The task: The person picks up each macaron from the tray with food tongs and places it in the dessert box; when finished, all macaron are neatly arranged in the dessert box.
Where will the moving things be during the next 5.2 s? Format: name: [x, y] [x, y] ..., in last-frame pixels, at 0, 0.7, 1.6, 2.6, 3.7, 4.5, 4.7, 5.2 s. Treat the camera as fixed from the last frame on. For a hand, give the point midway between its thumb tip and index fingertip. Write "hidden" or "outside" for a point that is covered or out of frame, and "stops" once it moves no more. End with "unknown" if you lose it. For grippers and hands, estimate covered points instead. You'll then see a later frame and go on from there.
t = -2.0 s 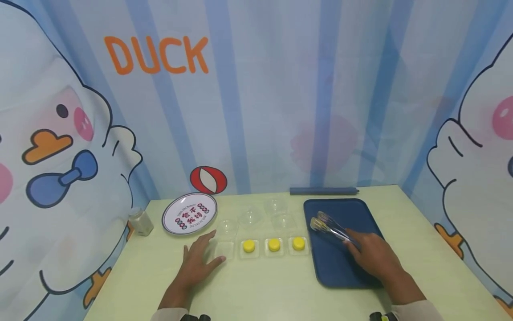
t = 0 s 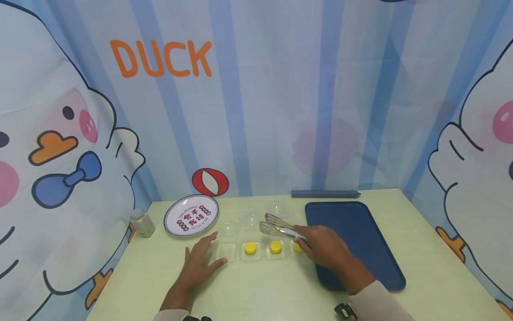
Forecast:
metal food tongs: [300, 236] [268, 243] [257, 248] [255, 248] [284, 243] [333, 242] [344, 241] [372, 241]
right hand: [291, 229] [262, 236] [251, 240] [251, 243] [276, 234] [324, 231] [333, 231] [359, 231]

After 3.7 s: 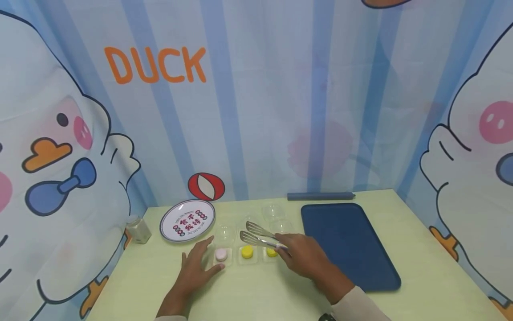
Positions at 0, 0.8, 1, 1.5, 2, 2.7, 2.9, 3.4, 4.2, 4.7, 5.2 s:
metal food tongs: [280, 245] [329, 243] [339, 242] [367, 241] [383, 243] [406, 248] [408, 250] [408, 254] [408, 255] stops
left hand: [221, 243] [221, 243] [221, 242] [221, 242] [221, 242] [221, 242] [221, 242] [220, 242] [220, 241] [227, 234] [252, 226]
right hand: [273, 237] [319, 233] [329, 233] [354, 232] [368, 232] [390, 236] [393, 239] [393, 243] [392, 245] [380, 229] [336, 212]

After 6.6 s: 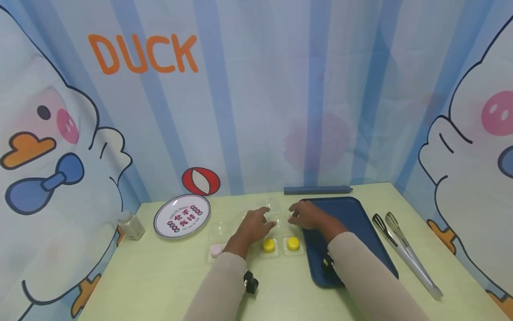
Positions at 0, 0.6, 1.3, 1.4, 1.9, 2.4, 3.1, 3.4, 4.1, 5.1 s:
clear plastic dome lid: [280, 220] [280, 220] [283, 214] [284, 215] [286, 219] [291, 228] [294, 237] [294, 239] stops
left hand: [271, 212] [273, 206] [272, 208] [272, 211] [277, 217] [283, 223] [286, 231] [286, 233] [286, 235] [285, 238]
right hand: [286, 211] [287, 207] [289, 206] [289, 208] [289, 213] [292, 221] [294, 230] [294, 232] [294, 234] [293, 237]

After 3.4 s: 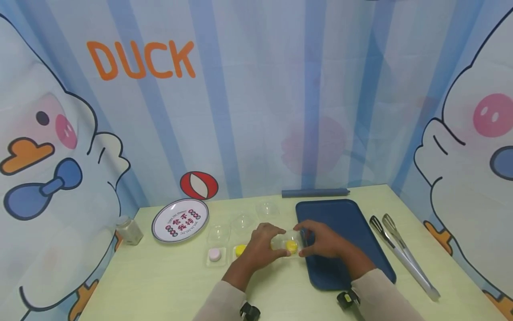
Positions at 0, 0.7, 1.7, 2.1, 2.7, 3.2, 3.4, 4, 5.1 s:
left hand: [285, 235] [284, 238] [284, 240] [283, 241] [282, 236] [272, 229] [267, 226] [249, 219] [243, 217]
right hand: [292, 235] [292, 236] [292, 239] [292, 239] [291, 237] [285, 230] [282, 227] [271, 223] [254, 216]

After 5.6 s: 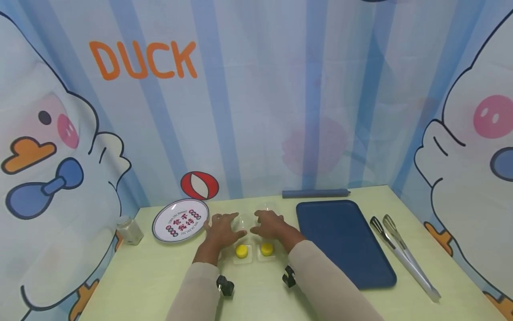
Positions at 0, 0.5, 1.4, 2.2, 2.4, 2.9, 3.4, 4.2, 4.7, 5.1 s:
clear plastic dome lid: [244, 222] [246, 220] [257, 216] [260, 223] [260, 226] [260, 229] [262, 233] [266, 238] [268, 241] [267, 243]
left hand: [243, 218] [245, 216] [250, 209] [251, 215] [251, 216] [251, 221] [255, 222] [258, 233] stops
right hand: [253, 217] [254, 216] [266, 207] [268, 219] [267, 218] [267, 219] [268, 224] [271, 232] stops

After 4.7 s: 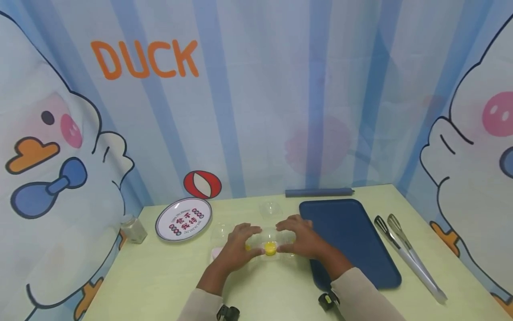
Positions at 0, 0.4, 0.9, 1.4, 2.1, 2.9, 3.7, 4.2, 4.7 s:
left hand: [262, 234] [262, 235] [262, 239] [262, 241] [262, 242] [263, 239] [262, 219] [259, 211] [259, 209]
right hand: [274, 233] [275, 235] [274, 238] [275, 240] [275, 240] [275, 238] [278, 226] [281, 214] [282, 207]

